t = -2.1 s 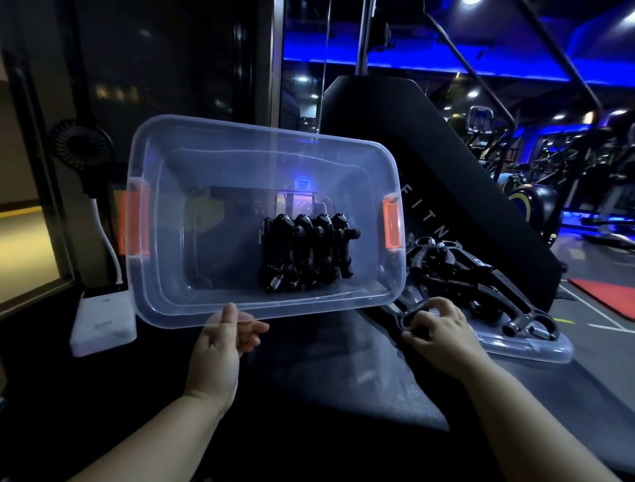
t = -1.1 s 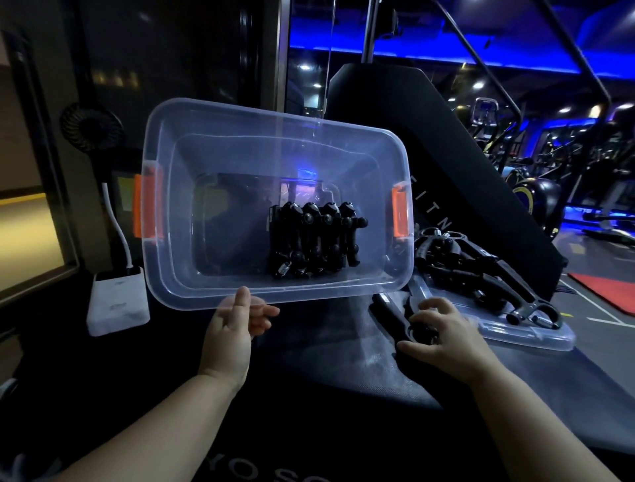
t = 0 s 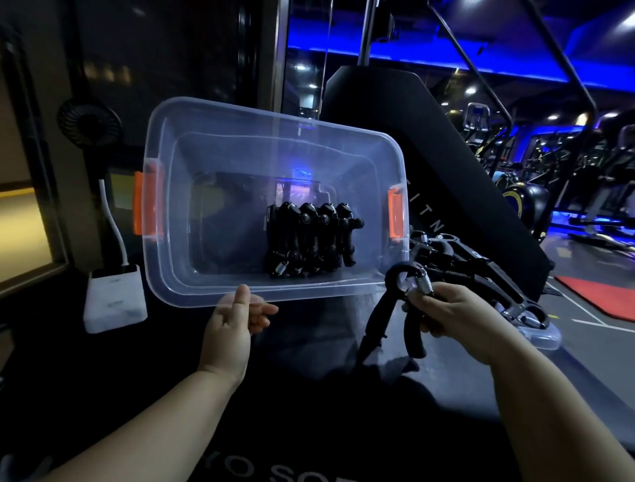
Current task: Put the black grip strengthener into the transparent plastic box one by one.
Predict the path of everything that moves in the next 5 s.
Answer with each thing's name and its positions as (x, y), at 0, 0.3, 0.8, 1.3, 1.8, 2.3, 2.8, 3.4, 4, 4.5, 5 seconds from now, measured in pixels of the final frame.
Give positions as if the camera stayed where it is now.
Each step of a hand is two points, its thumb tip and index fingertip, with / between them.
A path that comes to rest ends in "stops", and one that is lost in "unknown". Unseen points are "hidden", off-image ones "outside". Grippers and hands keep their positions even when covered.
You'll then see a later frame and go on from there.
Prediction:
black grip strengthener: (399, 308) (398, 298) (385, 269) (282, 225) (258, 237) (260, 237) (260, 240) (259, 240) (266, 238) stops
right hand: (407, 295)/(409, 311) (400, 279)/(413, 265) (389, 257)/(393, 217) (285, 216)/(282, 183) (264, 228)/(261, 195) (253, 245)/(256, 210) (241, 258)/(251, 229) (244, 256)/(254, 203) (264, 234)/(285, 204) (366, 246)/(385, 243) (434, 295)/(450, 304)

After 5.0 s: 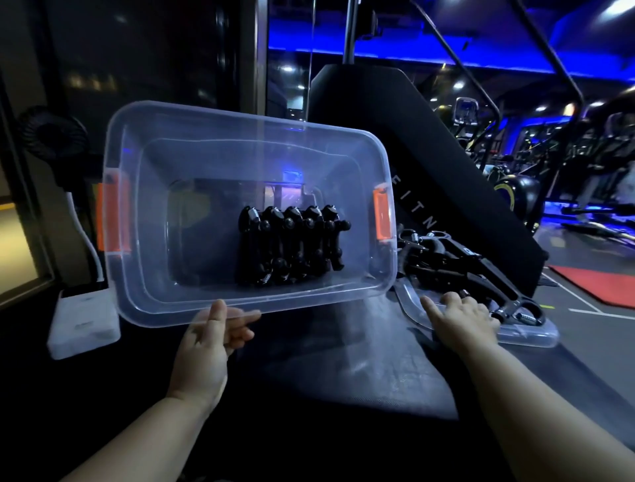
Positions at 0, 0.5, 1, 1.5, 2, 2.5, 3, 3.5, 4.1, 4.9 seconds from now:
black grip strengthener: (501, 293) (505, 297) (502, 296) (454, 298) (450, 299) (448, 300) (447, 295) stops
right hand: (426, 297)/(444, 305) (451, 304)/(477, 311) (453, 303)/(477, 313) (439, 314)/(435, 316) (456, 296)/(482, 310) (433, 305)/(470, 313) (445, 290)/(465, 300) (443, 285)/(457, 300) (428, 298)/(446, 300) (445, 294)/(469, 254)

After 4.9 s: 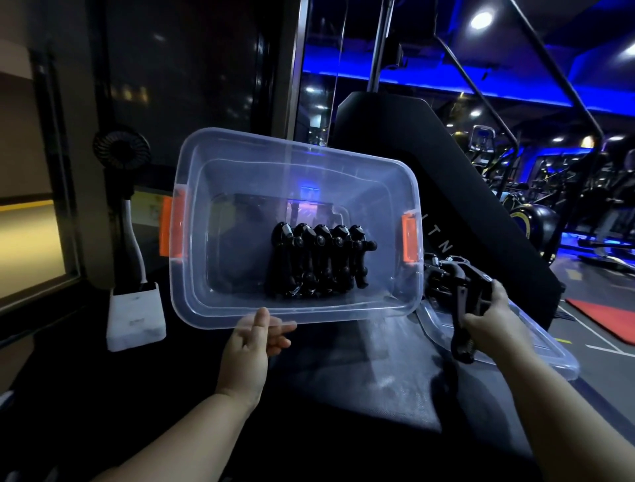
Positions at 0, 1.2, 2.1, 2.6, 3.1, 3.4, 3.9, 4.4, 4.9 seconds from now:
black grip strengthener: (468, 316) (269, 267) (267, 262) stops
right hand: (468, 318)/(492, 281) (265, 289)/(261, 255) (255, 286)/(254, 255) (253, 281)/(249, 246) (349, 266)/(355, 257) (423, 292)/(429, 298) (430, 303)/(433, 312) (423, 289)/(430, 306) (413, 287)/(429, 302)

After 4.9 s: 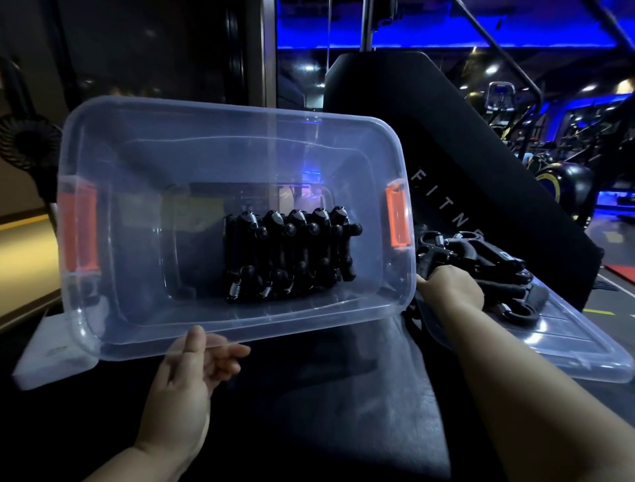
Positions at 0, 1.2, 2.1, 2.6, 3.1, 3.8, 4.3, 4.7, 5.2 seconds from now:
black grip strengthener: (433, 264) (427, 325) (417, 325) (423, 334) (434, 330) (493, 293) (293, 243) (219, 255) (213, 254)
left hand: (196, 329)/(225, 340) (200, 325)/(225, 342) (199, 327)/(223, 343) (200, 326)/(225, 343) (200, 326)/(225, 343) (199, 326)/(224, 342) (203, 325)/(226, 341) (208, 330)/(236, 334) (201, 331)/(235, 337)
right hand: (413, 274)/(433, 291) (423, 340)/(441, 360) (417, 338)/(423, 311) (416, 342)/(465, 319) (421, 334)/(457, 311) (478, 303)/(558, 261) (296, 253)/(305, 186) (220, 259)/(220, 206) (207, 252)/(217, 215)

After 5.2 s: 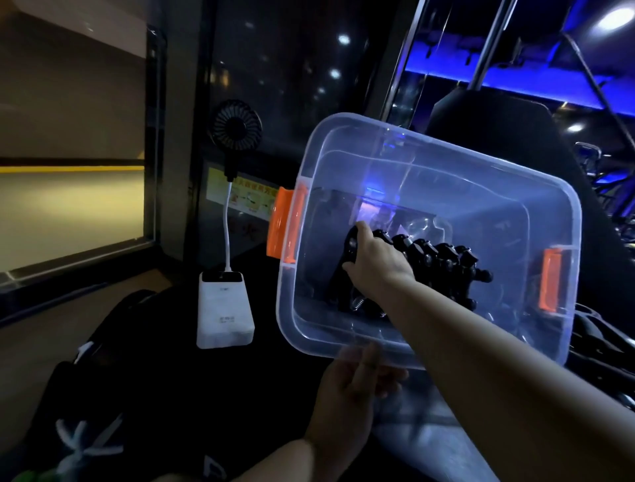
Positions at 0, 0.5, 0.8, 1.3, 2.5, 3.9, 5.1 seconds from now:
black grip strengthener: hidden hidden hidden hidden hidden (592, 340) (570, 329)
transparent plastic lid: (629, 420) (629, 420) (629, 420) (629, 420) (632, 419) outside outside
left hand: (378, 345)/(391, 357) (377, 351)/(388, 357) (377, 349)/(388, 358) (371, 344)/(384, 365) (365, 336)/(379, 358) stops
right hand: (346, 261)/(361, 228) (343, 263)/(355, 226) (343, 264)/(358, 222) (411, 270)/(432, 242) (590, 407)/(605, 429) (610, 454)/outside (555, 322)/(553, 321)

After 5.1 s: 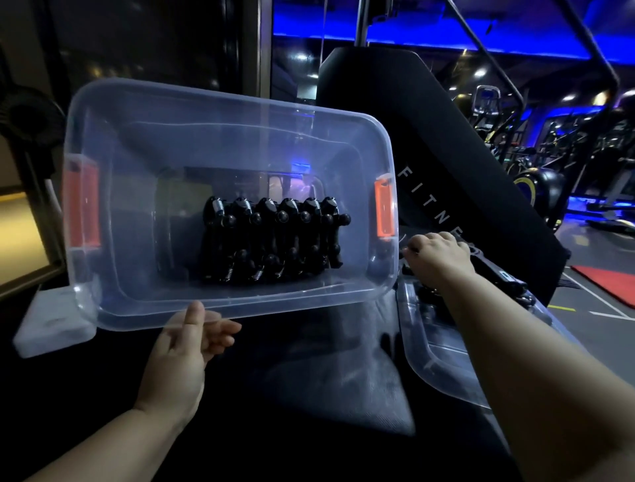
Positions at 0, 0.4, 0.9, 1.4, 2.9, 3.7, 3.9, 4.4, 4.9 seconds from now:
black grip strengthener: (415, 248) (412, 242) (409, 245) (416, 245) (431, 250) (435, 323) (423, 341) (424, 340) (414, 348)
right hand: (405, 246)/(410, 245) (395, 248)/(399, 243) (381, 259)/(396, 245) (385, 274)/(398, 254) (410, 253)/(432, 247) (421, 341)/(444, 333) (411, 352)/(434, 346) (418, 327)/(462, 329) (399, 344)/(448, 307)

